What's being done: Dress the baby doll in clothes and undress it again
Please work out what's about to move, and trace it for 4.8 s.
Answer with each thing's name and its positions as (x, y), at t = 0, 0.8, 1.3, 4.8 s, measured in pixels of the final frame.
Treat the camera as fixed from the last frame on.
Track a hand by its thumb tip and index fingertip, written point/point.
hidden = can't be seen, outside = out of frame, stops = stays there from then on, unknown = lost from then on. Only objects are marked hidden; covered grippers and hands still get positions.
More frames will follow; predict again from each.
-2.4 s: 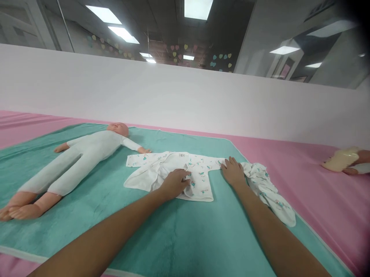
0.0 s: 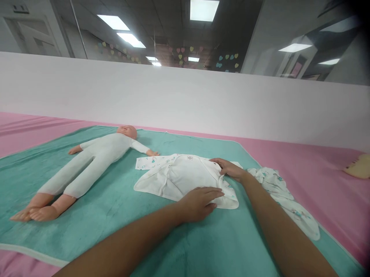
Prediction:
white patterned baby shirt: (187, 178) (188, 178) (192, 181) (194, 181)
left hand: (216, 206)/(227, 195) (199, 187)/(206, 185) (177, 170)/(182, 167) (160, 157)/(160, 158)
right hand: (222, 174)/(210, 161) (226, 171)/(224, 178) (230, 167)/(233, 177) (161, 181)/(163, 160)

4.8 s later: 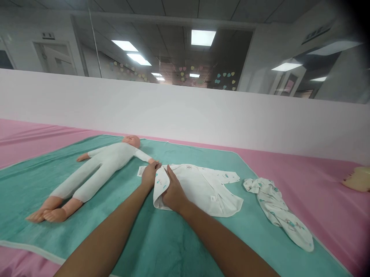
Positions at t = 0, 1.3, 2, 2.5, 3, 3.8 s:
baby doll with white cloth body: (108, 160) (108, 160) (108, 160) (104, 160) (80, 145) (193, 184)
white patterned baby shirt: (192, 187) (191, 188) (172, 186) stops
left hand: (161, 166)/(162, 166) (151, 169)/(159, 165) (112, 162)/(119, 159) (94, 156)/(101, 165) (58, 141)/(76, 141) (186, 179)/(186, 173)

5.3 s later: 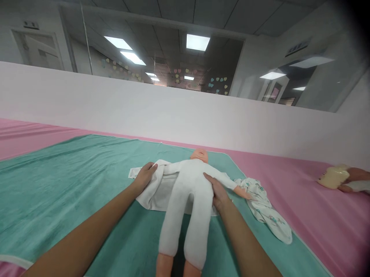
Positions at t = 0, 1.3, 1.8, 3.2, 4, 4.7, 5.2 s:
baby doll with white cloth body: (193, 185) (178, 182) (177, 182) (187, 180) (185, 186) (180, 182) (182, 181)
white patterned baby shirt: (165, 189) (168, 173) (170, 180) hidden (200, 197) (205, 191) (207, 191)
left hand: (158, 165)/(157, 171) (168, 182)/(176, 177) (164, 172)/(168, 171) (204, 175)/(209, 165) (200, 173)/(203, 172) (199, 171)/(199, 169) (201, 172)/(200, 169)
right hand: (204, 174)/(201, 173) (190, 170)/(184, 172) (190, 170)/(184, 171) unknown

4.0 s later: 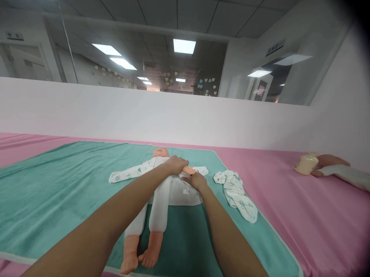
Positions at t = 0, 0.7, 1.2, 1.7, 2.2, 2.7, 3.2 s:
white patterned baby shirt: (178, 190) (179, 184) (182, 184) (180, 184) (178, 185) (171, 174) (160, 176)
left hand: (180, 169)/(184, 168) (181, 167)/(181, 166) (183, 168)/(183, 166) (189, 174)/(190, 170) (189, 172)/(188, 169) unknown
right hand: (185, 178)/(190, 177) (200, 166)/(202, 169) (197, 167)/(197, 165) (196, 168)/(194, 165) (189, 166)/(188, 162) (178, 180)/(174, 169) (183, 168)/(181, 168)

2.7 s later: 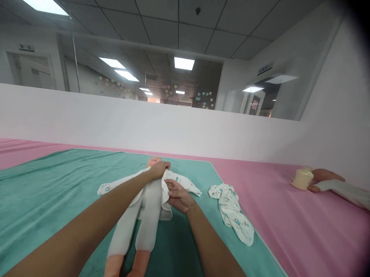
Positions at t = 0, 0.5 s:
white patterned baby shirt: (163, 189) (152, 190)
right hand: (169, 195)/(166, 182) (176, 181)/(175, 181)

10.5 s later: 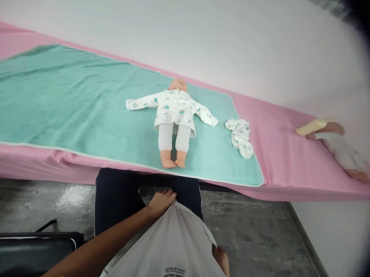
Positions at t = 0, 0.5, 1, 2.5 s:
white patterned baby pants: (240, 137) (240, 137) (240, 137) (178, 165)
left hand: (170, 200)/(175, 197) (153, 216)/(156, 217) (155, 183)/(152, 189) (172, 160)/(178, 148)

